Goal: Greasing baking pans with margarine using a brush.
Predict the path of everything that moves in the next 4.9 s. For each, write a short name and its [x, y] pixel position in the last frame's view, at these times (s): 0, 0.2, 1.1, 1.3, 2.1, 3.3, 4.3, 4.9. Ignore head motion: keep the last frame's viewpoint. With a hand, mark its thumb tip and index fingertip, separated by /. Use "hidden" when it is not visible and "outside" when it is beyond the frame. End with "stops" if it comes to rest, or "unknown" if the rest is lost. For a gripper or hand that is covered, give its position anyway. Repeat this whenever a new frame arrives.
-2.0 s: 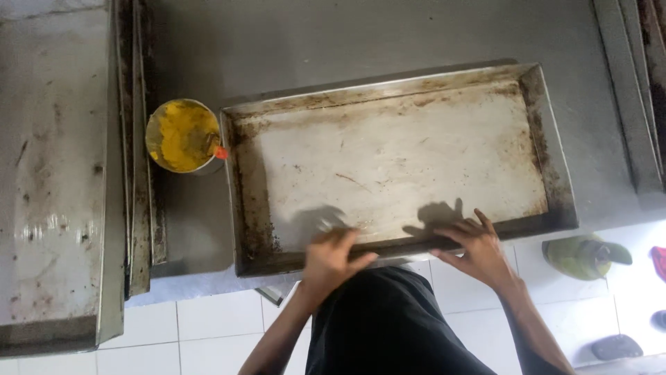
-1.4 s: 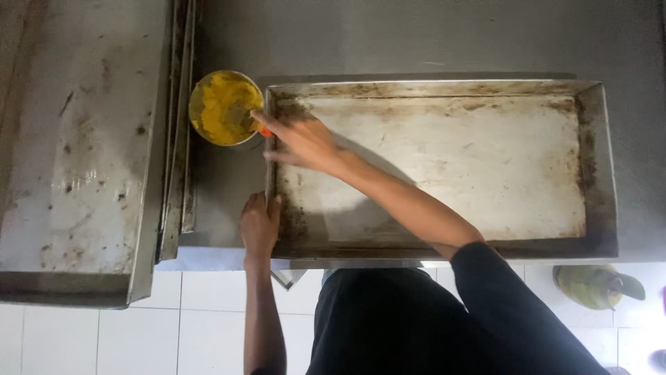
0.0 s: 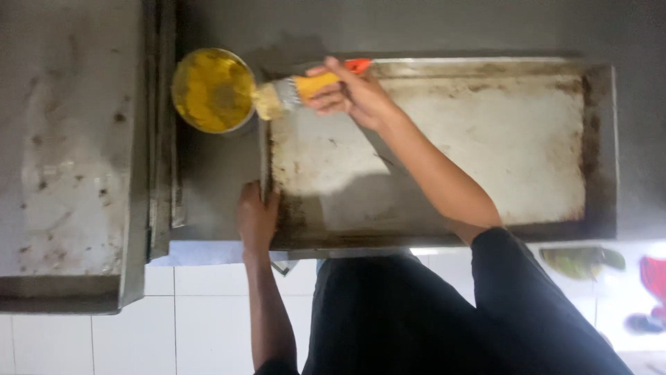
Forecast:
rectangular metal baking pan: [435, 154] [432, 152] [425, 165] [426, 159] [426, 163] [438, 160] stops
brush with orange-tipped handle: [310, 85] [385, 123] [434, 147] [442, 198] [536, 115] [579, 189] [439, 101] [302, 110]
right hand: [331, 60]/[312, 72] [402, 108]/[383, 111] [439, 151]/[424, 145] [458, 202]/[427, 191] [536, 118]/[529, 113] [574, 193]/[561, 189] [431, 107]/[435, 108] [308, 122]/[309, 124]

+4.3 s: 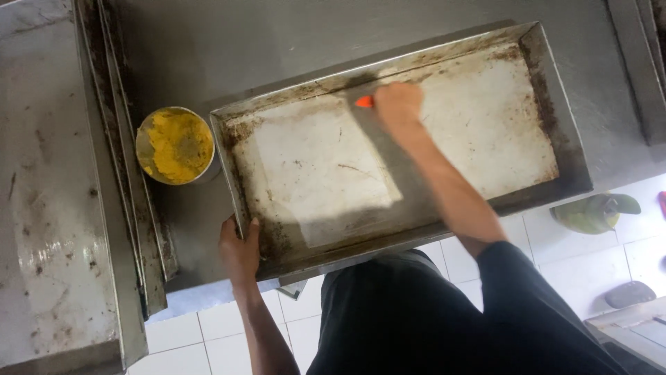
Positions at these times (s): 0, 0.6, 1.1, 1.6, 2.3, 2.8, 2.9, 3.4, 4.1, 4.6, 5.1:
brush with orange-tipped handle: [387, 98] [263, 141] [251, 143] [363, 92] [512, 59] [496, 79] [456, 90] [305, 139] [276, 151] [429, 110] [551, 83]
right hand: [380, 105]/[385, 105] [272, 150]/[273, 151] [245, 151]/[233, 145] [364, 89]/[354, 86] [512, 55]/[506, 50] [480, 99]/[499, 89] [450, 106]/[460, 102] [301, 154]/[308, 152] [272, 157]/[264, 153] [430, 102]/[423, 102] [551, 79]/[543, 79]

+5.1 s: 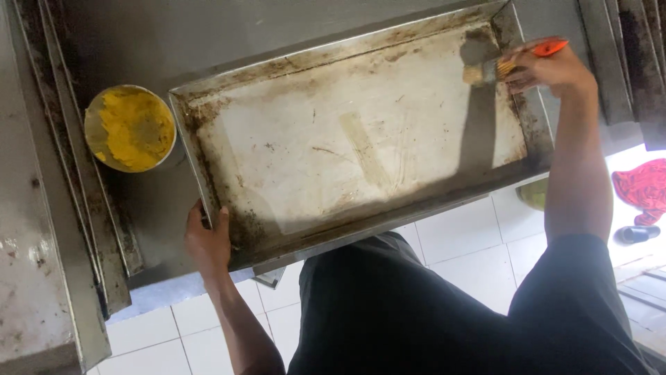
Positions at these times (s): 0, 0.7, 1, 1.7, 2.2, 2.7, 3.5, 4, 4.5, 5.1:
brush with orange-tipped handle: [512, 64] [373, 115] [277, 150] [295, 153] [465, 107] [485, 117] [255, 185] [282, 183] [437, 142] [516, 129]
left hand: [224, 210]/[203, 198] [222, 212]/[200, 201] [218, 212]/[197, 198] [217, 214]/[196, 200] [222, 210]/[198, 199] [219, 207]/[199, 198] [200, 210]/[196, 198] [205, 208]/[194, 198] [213, 208]/[196, 199] [214, 206]/[195, 199]
right hand: [513, 60]/[505, 60] [368, 132]/[372, 127] [275, 167]/[276, 164] [293, 154]/[285, 150] [468, 104]/[457, 101] [474, 129]/[489, 132] [264, 201]/[258, 197] [286, 188]/[272, 182] [441, 140]/[434, 138] [507, 137]/[503, 126]

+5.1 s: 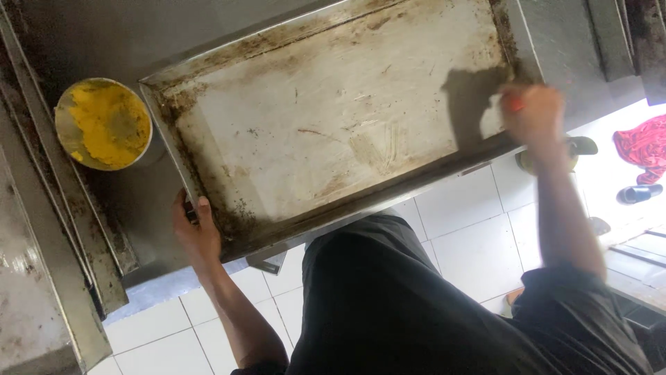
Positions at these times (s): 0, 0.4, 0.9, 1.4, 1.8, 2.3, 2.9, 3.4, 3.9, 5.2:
brush with orange-tipped handle: [516, 94] [400, 143] [242, 210] [319, 179] [459, 132] [514, 121] [323, 196] [268, 217] [456, 140] [379, 184]
left hand: [203, 195]/[183, 189] [199, 198]/[187, 190] [185, 204]/[188, 186] [186, 201]/[183, 187] [199, 198]/[183, 189] [205, 196]/[186, 188] [204, 199]/[192, 186] [203, 198]/[190, 185] [200, 198]/[187, 186] [195, 196]/[188, 184]
right hand: [506, 104]/[502, 92] [393, 157]/[393, 142] [243, 220]/[236, 214] [324, 187]/[310, 181] [459, 135]/[444, 134] [505, 128]/[507, 120] [322, 214]/[314, 204] [270, 227]/[259, 223] [462, 142]/[448, 142] [378, 185]/[375, 182]

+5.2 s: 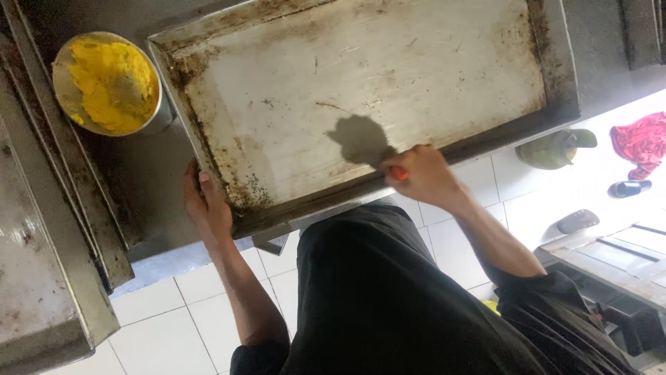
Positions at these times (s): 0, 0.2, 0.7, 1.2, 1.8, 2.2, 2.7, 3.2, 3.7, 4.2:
brush with orange-tipped handle: [393, 170] [356, 184] [262, 206] [237, 145] [211, 70] [305, 40] [440, 1] outside [520, 18] [530, 110]
left hand: [203, 173]/[195, 159] [199, 176]/[197, 161] [188, 178]/[193, 159] [192, 177]/[195, 161] [209, 178]/[190, 161] [212, 178]/[190, 158] [210, 179]/[201, 163] [211, 179]/[196, 163] [210, 180]/[198, 163] [208, 185]/[194, 170]
right hand: [393, 171]/[389, 168] [353, 190]/[346, 185] [261, 214]/[250, 217] [239, 153]/[232, 162] [209, 74]/[201, 72] [302, 45]/[292, 43] [439, 11]/[427, 1] outside [518, 29]/[512, 24] [527, 123]/[521, 126]

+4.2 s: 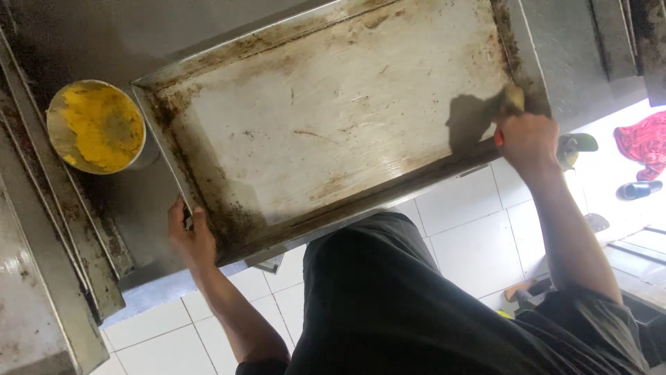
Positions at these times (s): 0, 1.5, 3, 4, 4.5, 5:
brush with orange-tipped handle: [507, 117] [268, 212] [294, 186] [415, 98] [512, 78] [341, 110]
right hand: [505, 130]/[500, 133] [262, 221]/[258, 216] [301, 200]/[303, 204] [412, 92]/[409, 92] [500, 78]/[504, 77] [336, 123]/[340, 124]

